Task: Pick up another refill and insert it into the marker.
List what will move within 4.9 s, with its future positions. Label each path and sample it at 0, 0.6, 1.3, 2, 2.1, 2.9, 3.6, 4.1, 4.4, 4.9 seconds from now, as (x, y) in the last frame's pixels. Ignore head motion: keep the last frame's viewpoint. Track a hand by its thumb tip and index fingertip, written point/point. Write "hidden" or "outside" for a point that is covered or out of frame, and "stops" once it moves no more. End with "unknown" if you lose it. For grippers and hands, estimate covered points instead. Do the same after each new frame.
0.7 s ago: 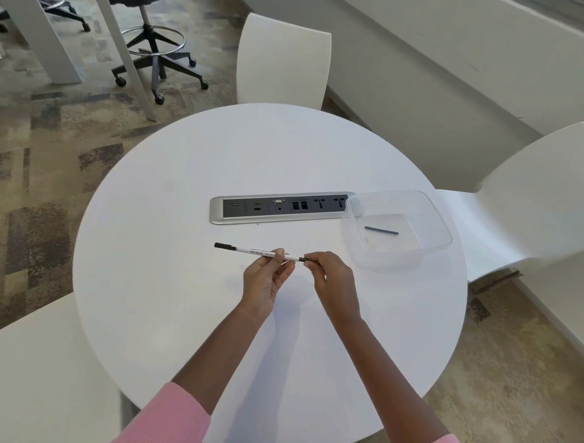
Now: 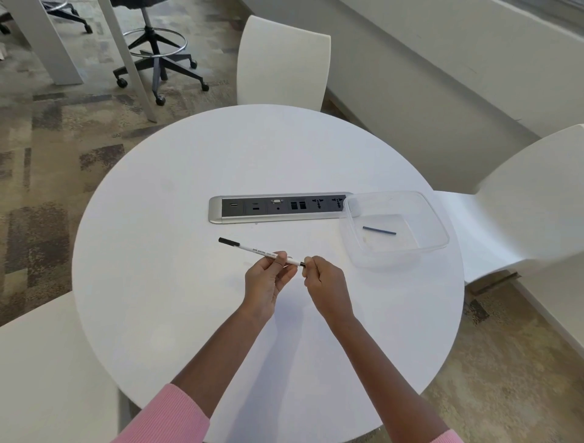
white marker with black cap: (262, 253) (260, 250) (263, 252) (263, 251) (264, 252) (265, 245) (273, 238) (267, 238) (269, 238) (271, 235)
left hand: (284, 254)/(288, 255) (284, 255)/(289, 257) (287, 254)/(289, 255) (288, 260)/(292, 260) (289, 260)/(292, 261) (289, 250)/(292, 251) (296, 248)/(301, 253) (292, 241)/(296, 245) (293, 244)/(298, 247) (296, 243)/(301, 247)
right hand: (310, 259)/(304, 277) (303, 267)/(307, 279) (304, 269)/(304, 272) (306, 272)/(306, 289) (305, 273)/(308, 289) (305, 266)/(308, 270) (306, 262)/(306, 277) (312, 264)/(316, 270) (311, 263)/(307, 277) (310, 260)/(303, 276)

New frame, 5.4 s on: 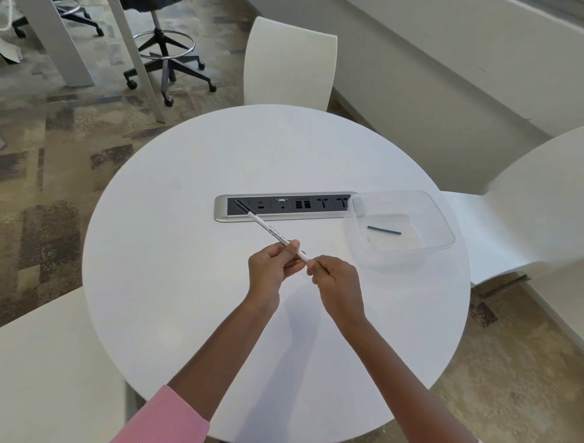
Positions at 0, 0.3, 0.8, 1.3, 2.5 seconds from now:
white marker with black cap: (274, 233) (277, 240) (270, 240) (280, 237) (293, 251)
left hand: (298, 243)/(303, 248) (300, 254)/(305, 258) (290, 248)/(295, 252) (298, 252)/(302, 256) (273, 274)/(257, 248)
right hand: (311, 261)/(306, 279) (307, 272)/(306, 286) (337, 253)/(315, 279) (311, 270)/(304, 272) (297, 279)/(297, 273)

